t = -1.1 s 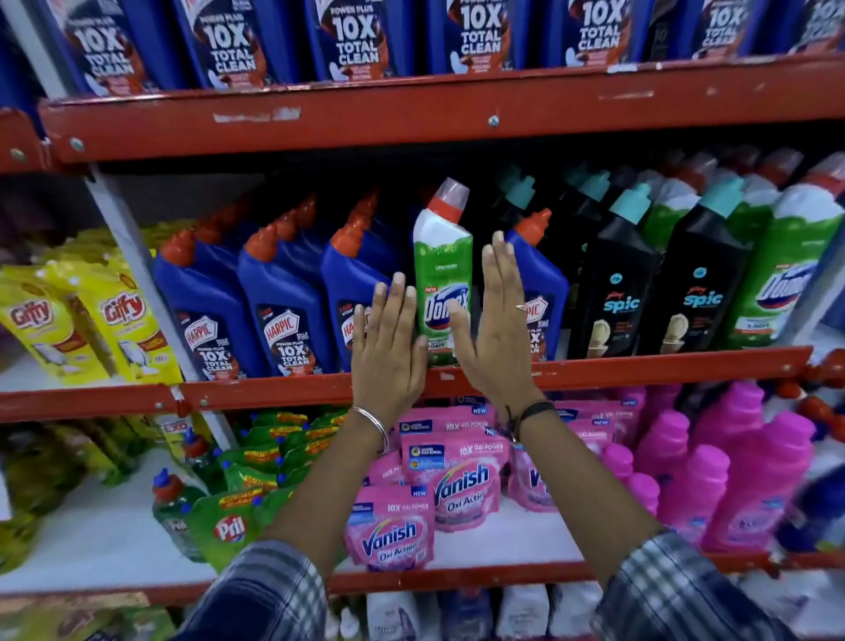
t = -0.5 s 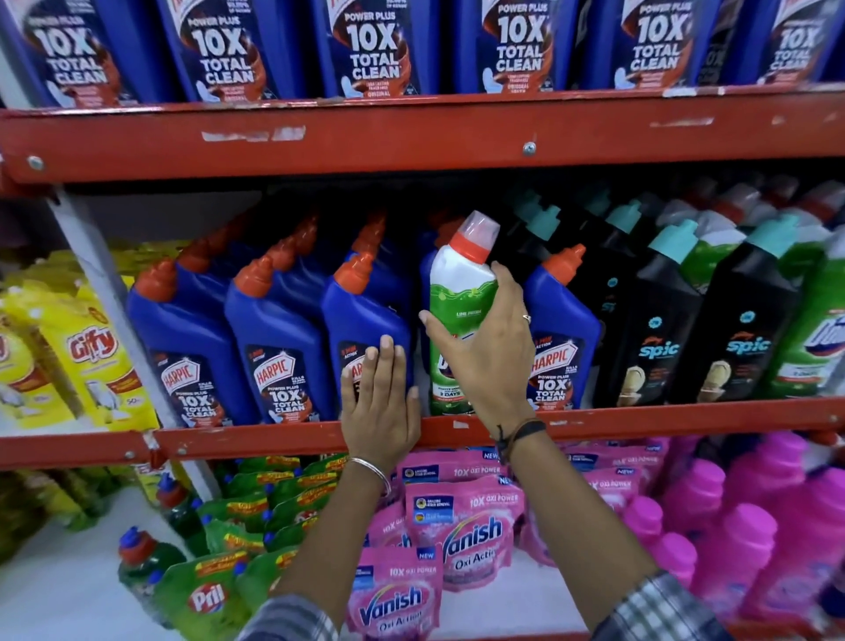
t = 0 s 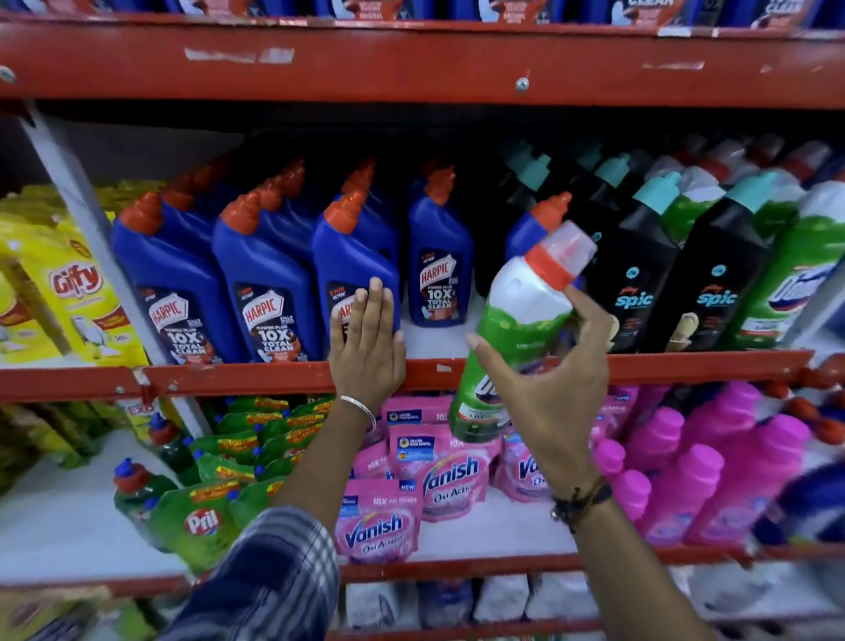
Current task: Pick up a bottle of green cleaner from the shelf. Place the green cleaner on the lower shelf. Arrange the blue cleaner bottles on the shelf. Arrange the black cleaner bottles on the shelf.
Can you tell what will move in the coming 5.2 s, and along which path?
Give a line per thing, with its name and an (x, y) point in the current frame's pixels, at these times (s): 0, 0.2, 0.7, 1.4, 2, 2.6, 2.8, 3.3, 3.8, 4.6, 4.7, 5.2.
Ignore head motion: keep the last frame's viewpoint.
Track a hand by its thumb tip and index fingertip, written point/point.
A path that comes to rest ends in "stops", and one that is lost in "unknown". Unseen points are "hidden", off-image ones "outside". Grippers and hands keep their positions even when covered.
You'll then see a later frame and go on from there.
green and white Domex bottle: (518, 330) (511, 427) (493, 481) (487, 489) stops
blue Harpic bottle: (531, 238) (531, 238) (531, 238) (531, 238) (474, 266) (451, 278) stops
black Spic bottle: (713, 271) (713, 271) (713, 271) (713, 271) (713, 271) (713, 271) (713, 271) (713, 271) (730, 280) (574, 255) (559, 254) (540, 266)
right hand: (474, 336)/(561, 290) (476, 431)/(543, 389) (467, 485)/(511, 453) (499, 339)/(570, 318) (435, 317)/(513, 280) (411, 323)/(491, 296) (434, 328)/(495, 300) (684, 314)/(746, 306) (665, 303)/(759, 292) (520, 284)/(608, 261) (511, 285)/(597, 262) (498, 293)/(586, 272)

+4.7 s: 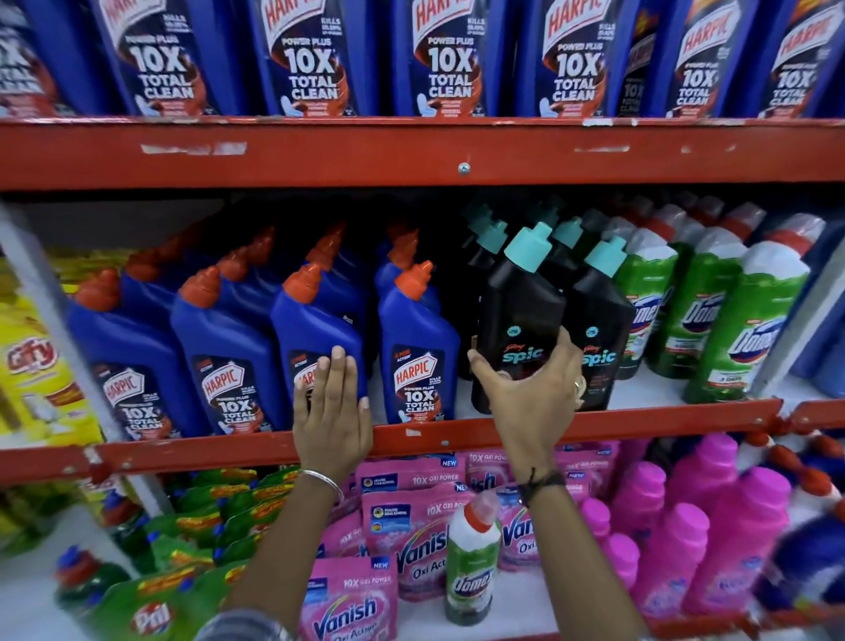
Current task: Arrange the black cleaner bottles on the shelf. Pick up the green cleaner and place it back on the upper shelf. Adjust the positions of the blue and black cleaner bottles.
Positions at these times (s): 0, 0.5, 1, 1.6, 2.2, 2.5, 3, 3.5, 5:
green and white Domex bottle: (471, 560) (471, 560) (471, 560) (482, 549) (649, 398) (709, 314) (686, 316) (687, 316) (699, 324)
black Spic bottle: (519, 320) (504, 329) (504, 332) (504, 332) (504, 332) (504, 332) (504, 332) (504, 332) (508, 340)
left hand: (360, 393)/(341, 351) (361, 394)/(342, 354) (360, 392)/(342, 353) (359, 394)/(339, 355) (360, 393)/(339, 353) (359, 392)/(340, 352) (360, 393)/(341, 353) (359, 394)/(340, 352) (412, 287)/(405, 263)
right hand: (474, 351)/(558, 325) (465, 356)/(550, 333) (454, 520)/(522, 487) (453, 572)/(495, 544) (601, 411)/(664, 394) (664, 322)/(754, 301) (649, 321)/(729, 300) (645, 321)/(720, 299) (502, 258)/(522, 244)

